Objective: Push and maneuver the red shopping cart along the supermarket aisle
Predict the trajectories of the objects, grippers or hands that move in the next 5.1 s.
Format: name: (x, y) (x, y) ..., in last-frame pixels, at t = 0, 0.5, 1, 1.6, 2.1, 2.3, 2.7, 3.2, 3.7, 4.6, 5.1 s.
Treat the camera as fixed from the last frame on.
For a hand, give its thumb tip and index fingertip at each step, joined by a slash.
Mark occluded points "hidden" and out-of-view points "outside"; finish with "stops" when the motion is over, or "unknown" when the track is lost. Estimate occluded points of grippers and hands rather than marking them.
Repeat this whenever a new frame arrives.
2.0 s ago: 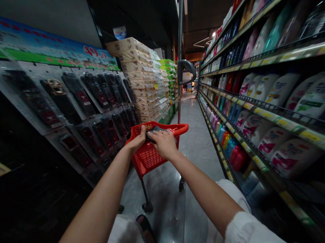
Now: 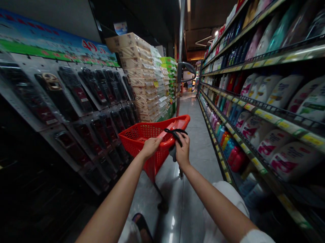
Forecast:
red shopping cart: (151, 144) (150, 143) (151, 143) (151, 144) (153, 145) (153, 145) (150, 148) (151, 149) (153, 150) (158, 150) (157, 150)
dark grey cleaning cloth: (176, 137) (179, 138) (179, 136) (178, 134) (193, 129) (193, 131) (189, 133) (183, 135) (185, 135) (181, 142) (196, 144)
left hand: (164, 137)/(162, 147) (167, 130)/(173, 141) (165, 129)/(177, 139) (164, 131)/(172, 138) (166, 140)/(168, 138) (166, 140)/(170, 139) (163, 141)/(168, 141) (168, 139)/(173, 138) (169, 138)/(175, 138) (171, 152)/(170, 159) (173, 152)/(171, 161)
right hand: (178, 139)/(176, 131) (183, 139)/(180, 132) (180, 141)/(175, 134) (180, 139)/(175, 135) (195, 136)/(191, 127) (196, 138)/(190, 129) (192, 141)/(187, 130) (187, 143)/(182, 131) (190, 143)/(184, 131) (186, 152)/(180, 139) (192, 149)/(195, 139)

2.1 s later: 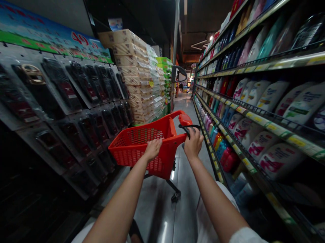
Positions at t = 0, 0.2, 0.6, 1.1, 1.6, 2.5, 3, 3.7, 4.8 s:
red shopping cart: (147, 146) (147, 146) (144, 149) (145, 150) (147, 151) (152, 151) (152, 151) (147, 156) (141, 156)
dark grey cleaning cloth: (188, 130) (188, 132) (185, 134) (179, 136) (180, 136) (176, 143) (191, 145) (187, 137) (173, 147)
left hand: (161, 141)/(163, 139) (161, 141)/(165, 140) (158, 142)/(163, 142) (163, 140)/(168, 139) (164, 139)/(170, 139) (166, 153)/(165, 160) (168, 153)/(166, 162) (167, 154)/(165, 164) (156, 150)/(161, 161)
right hand: (190, 137)/(187, 128) (191, 139)/(185, 130) (188, 142)/(182, 131) (182, 144)/(178, 132) (185, 144)/(180, 132) (180, 153)/(175, 140) (186, 150)/(190, 140) (184, 146)/(184, 137) (170, 157)/(168, 147)

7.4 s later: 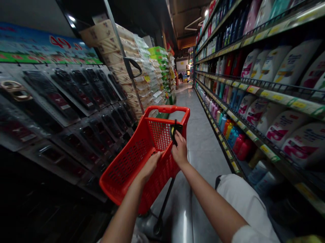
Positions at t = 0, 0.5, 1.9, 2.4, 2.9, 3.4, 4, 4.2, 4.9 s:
red shopping cart: (147, 159) (150, 168) (168, 181) (174, 184) (175, 179) (169, 170) (166, 170) (167, 173) (169, 173)
dark grey cleaning cloth: (175, 132) (173, 143) (144, 133) (166, 135) (183, 123) (183, 110) (155, 114) (146, 120) (156, 117)
left hand: (161, 151)/(169, 153) (155, 184)/(152, 175) (133, 182)/(136, 171) (137, 182)/(141, 169) (143, 163)/(136, 154) (134, 151)/(135, 150) (133, 154)/(136, 152) (134, 155)/(136, 152) (136, 154)/(139, 152)
right hand: (176, 146)/(172, 133) (180, 150)/(170, 150) (146, 140)/(141, 136) (164, 135)/(161, 133) (190, 124)/(182, 117) (185, 113)/(184, 111) (153, 117)/(152, 115) (153, 124)/(146, 120) (156, 120)/(153, 116)

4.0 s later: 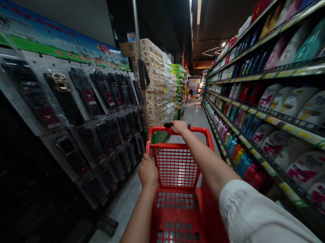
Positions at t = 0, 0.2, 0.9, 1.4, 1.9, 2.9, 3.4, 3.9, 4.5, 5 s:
red shopping cart: (178, 188) (179, 191) (181, 192) (185, 192) (185, 193) (184, 192) (181, 192) (182, 195) stops
dark grey cleaning cloth: (173, 125) (165, 129) (173, 128) (190, 134) (209, 133) (197, 126) (169, 128) (155, 132) (167, 132) (189, 134)
right hand: (171, 127)/(169, 125) (170, 134)/(164, 129) (173, 130)/(170, 126) (199, 136)/(188, 136) (218, 140)/(208, 137) (197, 128)/(197, 128) (170, 130)/(168, 129) (161, 135)/(152, 132) (168, 138)/(166, 138) (197, 135)/(187, 137)

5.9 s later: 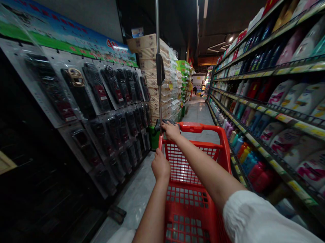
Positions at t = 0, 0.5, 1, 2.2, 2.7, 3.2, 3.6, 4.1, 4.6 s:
red shopping cart: (190, 186) (191, 189) (192, 189) (190, 189) (191, 190) (191, 192) (191, 194) (192, 202) (191, 193)
dark grey cleaning cloth: (162, 126) (168, 136) (177, 137) (173, 106) (158, 121) (159, 141) (158, 157) (157, 167) (173, 132)
left hand: (159, 158)/(160, 152) (161, 156)/(161, 153) (161, 157)/(162, 153) (162, 155)/(161, 152) (156, 151)/(161, 151) unknown
right hand: (165, 130)/(158, 127) (169, 142)/(165, 143) (185, 144)/(180, 140) (177, 114)/(175, 100) (164, 127)/(156, 122) (162, 146)/(157, 143) (164, 159)/(156, 154) (164, 177)/(155, 168) (182, 144)/(175, 136)

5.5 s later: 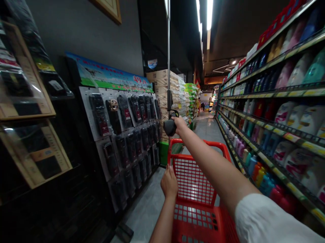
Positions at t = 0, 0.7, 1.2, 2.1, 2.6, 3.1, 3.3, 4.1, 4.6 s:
red shopping cart: (195, 196) (194, 195) (199, 197) (200, 203) (201, 202) (200, 200) (199, 199) (197, 197) (195, 197)
dark grey cleaning cloth: (170, 124) (169, 113) (171, 145) (183, 151) (210, 151) (216, 153) (216, 158) (216, 149) (193, 152)
left hand: (170, 168)/(171, 166) (170, 168)/(170, 165) (169, 168)/(170, 164) (174, 172)/(170, 163) (173, 171)/(169, 162) (172, 164)/(168, 158) (172, 164)/(168, 159) stops
right hand: (172, 115)/(171, 112) (172, 125)/(167, 114) (176, 153)/(169, 146) (185, 157)/(181, 152) (219, 153)/(209, 147) (224, 161)/(216, 154) (224, 168)/(217, 159) (224, 154)/(217, 144) (200, 155)/(196, 150)

